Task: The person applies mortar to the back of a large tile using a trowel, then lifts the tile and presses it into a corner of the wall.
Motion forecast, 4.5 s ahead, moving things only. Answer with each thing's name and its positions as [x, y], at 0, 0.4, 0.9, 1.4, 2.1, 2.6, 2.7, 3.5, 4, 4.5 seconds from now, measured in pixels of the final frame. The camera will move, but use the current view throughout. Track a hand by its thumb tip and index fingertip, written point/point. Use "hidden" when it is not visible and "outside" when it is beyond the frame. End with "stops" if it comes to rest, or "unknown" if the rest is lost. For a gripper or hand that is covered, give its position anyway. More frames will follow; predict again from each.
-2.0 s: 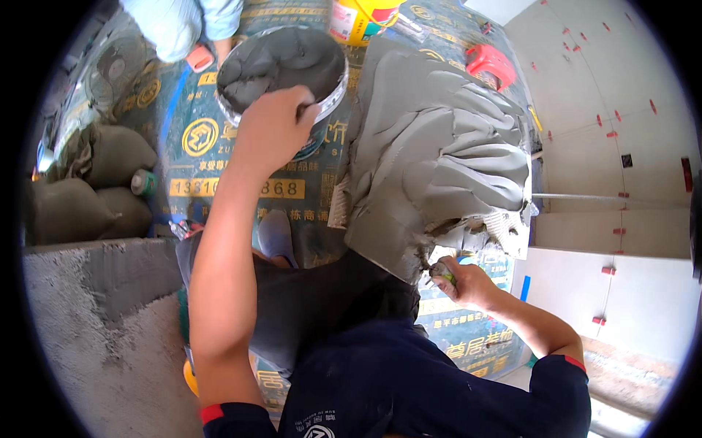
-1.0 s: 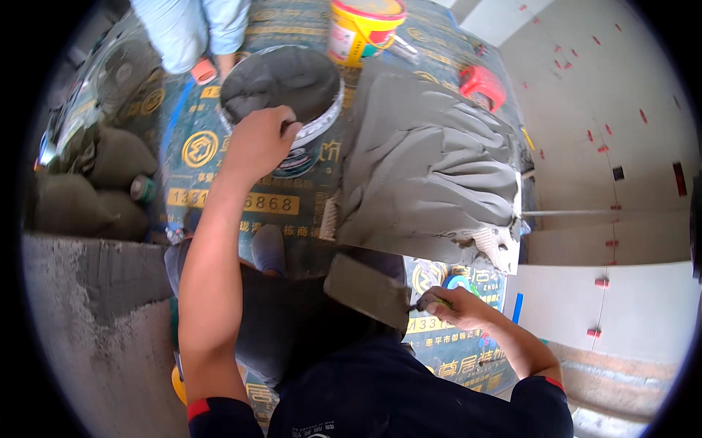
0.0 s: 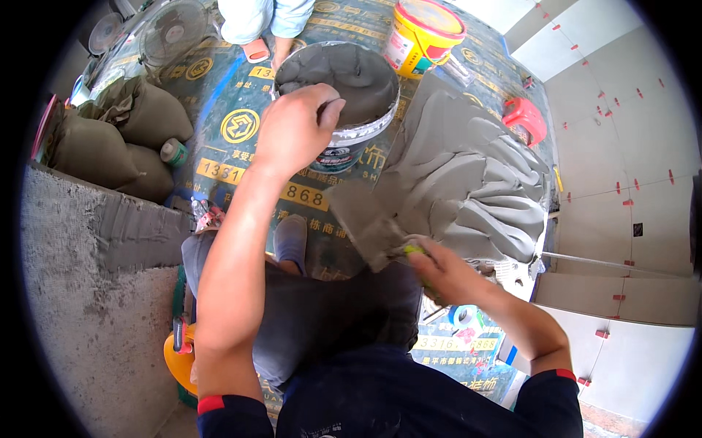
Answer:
trowel with green handle: [386, 239] [400, 208] [371, 217] [442, 252] [481, 200] [485, 264] [502, 267] [505, 296] [506, 322] [491, 282]
left hand: [339, 105]/[333, 101] [324, 102]/[318, 100] [339, 102]/[335, 100] [345, 105]/[338, 104] [362, 111]/[357, 108] [361, 115]/[355, 112] [363, 118]/[356, 116] [351, 115]/[342, 116] stops
right hand: [413, 255]/[406, 249] [442, 209]/[428, 209] [411, 207]/[396, 216] [471, 288]/[471, 257] [501, 218]/[497, 214] [513, 279]/[505, 271] [518, 292]/[517, 280] [494, 330]/[505, 313] [499, 352]/[500, 347] [477, 330]/[485, 318]

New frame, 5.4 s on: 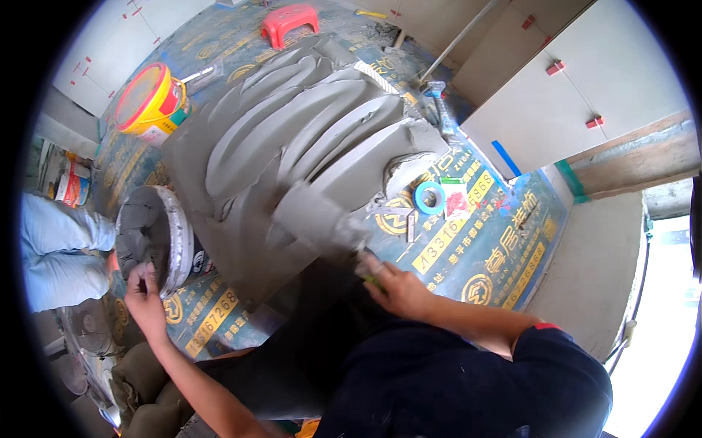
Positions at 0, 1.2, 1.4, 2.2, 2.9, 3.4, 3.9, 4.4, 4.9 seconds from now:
trowel with green handle: [336, 232] [434, 125] [472, 146] [258, 201] [343, 56] [405, 87] [356, 45] [381, 44] [275, 75]
left hand: [147, 267]/[147, 269] [145, 280]/[147, 291] [145, 286]/[147, 291] [147, 283]/[147, 284] [151, 278]/[152, 282] [151, 283]/[151, 287] [154, 280]/[152, 281] [158, 290]/[154, 289] [184, 311]/[175, 300]
right hand: [370, 286]/[367, 254] [461, 134]/[456, 145] [485, 154]/[482, 157] [290, 209]/[287, 184] [359, 48]/[365, 64] [424, 86]/[429, 102] [377, 39]/[373, 52] [390, 39]/[393, 50] [286, 62]/[285, 75]

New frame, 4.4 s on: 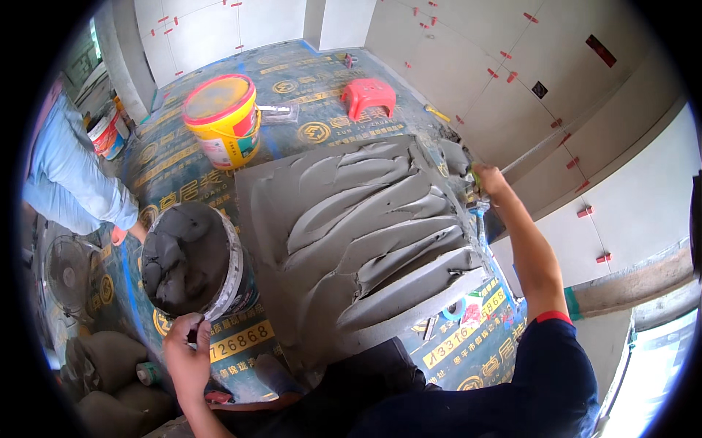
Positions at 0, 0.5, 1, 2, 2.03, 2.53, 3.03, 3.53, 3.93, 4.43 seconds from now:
trowel with green handle: [462, 166] [379, 167] [424, 169] [433, 207] [421, 208] [434, 255] [427, 317] [359, 372] [493, 275] [434, 160]
left hand: [206, 326]/[201, 323] [247, 363]/[239, 350] [257, 376]/[245, 362] [320, 344]/[317, 341] [322, 354]/[319, 350] outside outside outside outside outside
right hand: [471, 165]/[470, 175] [394, 160]/[387, 171] [439, 186]/[437, 175] [450, 210]/[445, 225] [437, 219]/[434, 233] [431, 278]/[442, 276] [441, 352]/[448, 347] [380, 422]/[382, 395] [501, 305]/[507, 292] [423, 170]/[435, 174]

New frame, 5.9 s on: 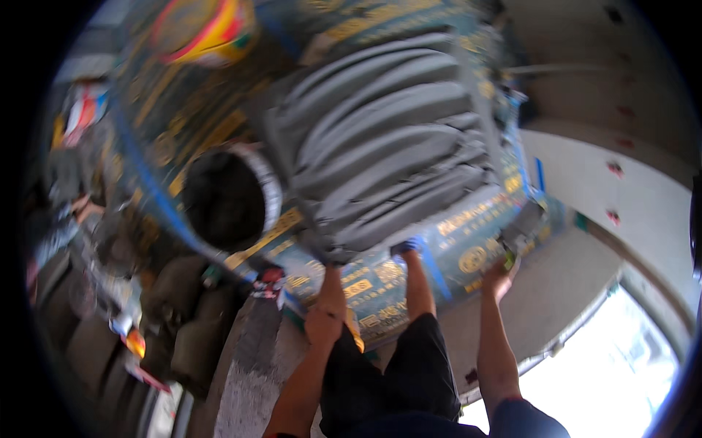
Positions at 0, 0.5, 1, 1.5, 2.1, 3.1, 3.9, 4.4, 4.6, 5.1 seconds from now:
trowel with green handle: [520, 234] [284, 257] [291, 117] [372, 26] [436, 67] [380, 134] [347, 228] [415, 215] [357, 260] [489, 211]
right hand: [502, 256]/[514, 255] [319, 297]/[325, 271] [308, 126]/[322, 118] [378, 42]/[393, 34] [448, 89]/[461, 80] [400, 166]/[412, 150] [375, 256]/[380, 237] [431, 246]/[440, 234] [382, 292]/[391, 272] [498, 238]/[501, 234]

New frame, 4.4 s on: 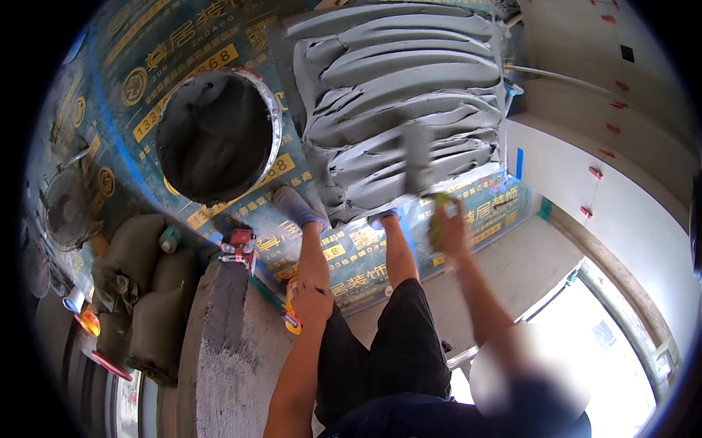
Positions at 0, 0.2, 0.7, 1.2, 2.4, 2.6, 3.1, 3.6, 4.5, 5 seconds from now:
trowel with green handle: [422, 177] [360, 220] [485, 184] [487, 200] [328, 254] [340, 204] [327, 237] [349, 108] [315, 256] [236, 190]
right hand: [439, 209]/[444, 199] [386, 256]/[394, 235] [493, 210]/[493, 207] [486, 236]/[495, 225] [358, 286]/[363, 269] [377, 242]/[381, 228] [364, 244]/[372, 237] [394, 125]/[402, 120] [344, 248]/[357, 246] [260, 212]/[250, 223]

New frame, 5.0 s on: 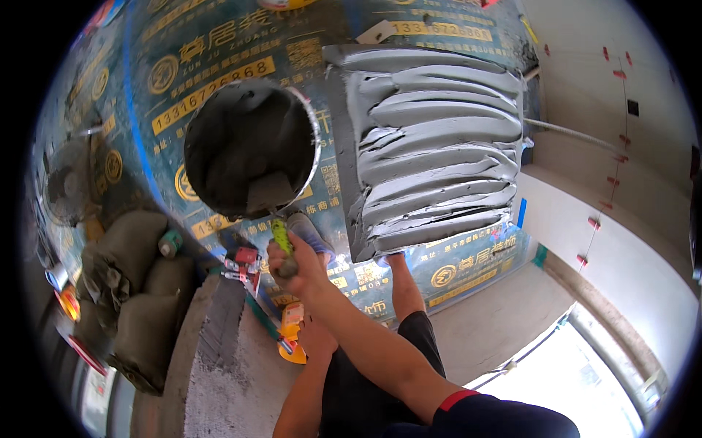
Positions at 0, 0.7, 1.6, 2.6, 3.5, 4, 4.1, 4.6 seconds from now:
trowel with green handle: [273, 208] [299, 232] [299, 232] [299, 232] [299, 232] hidden hidden hidden
large mortar-coated tile: [432, 149] [432, 149] [433, 157] [430, 202] [409, 227] [527, 295] [540, 270] [507, 233]
left hand: [331, 325]/[317, 314] [341, 285]/[329, 278] [374, 81]/[326, 88] [341, 251]/[324, 254] [293, 281]/[284, 283] [227, 222]/[257, 256] [303, 123]/[319, 169] [349, 146]/[344, 115]
right hand: [285, 234]/[275, 243] [429, 276]/[406, 275] [449, 258]/[419, 248] [491, 250]/[476, 250] [471, 278]/[457, 275] [554, 302]/[539, 292] [566, 290]/[555, 278] [558, 257]/[557, 245]

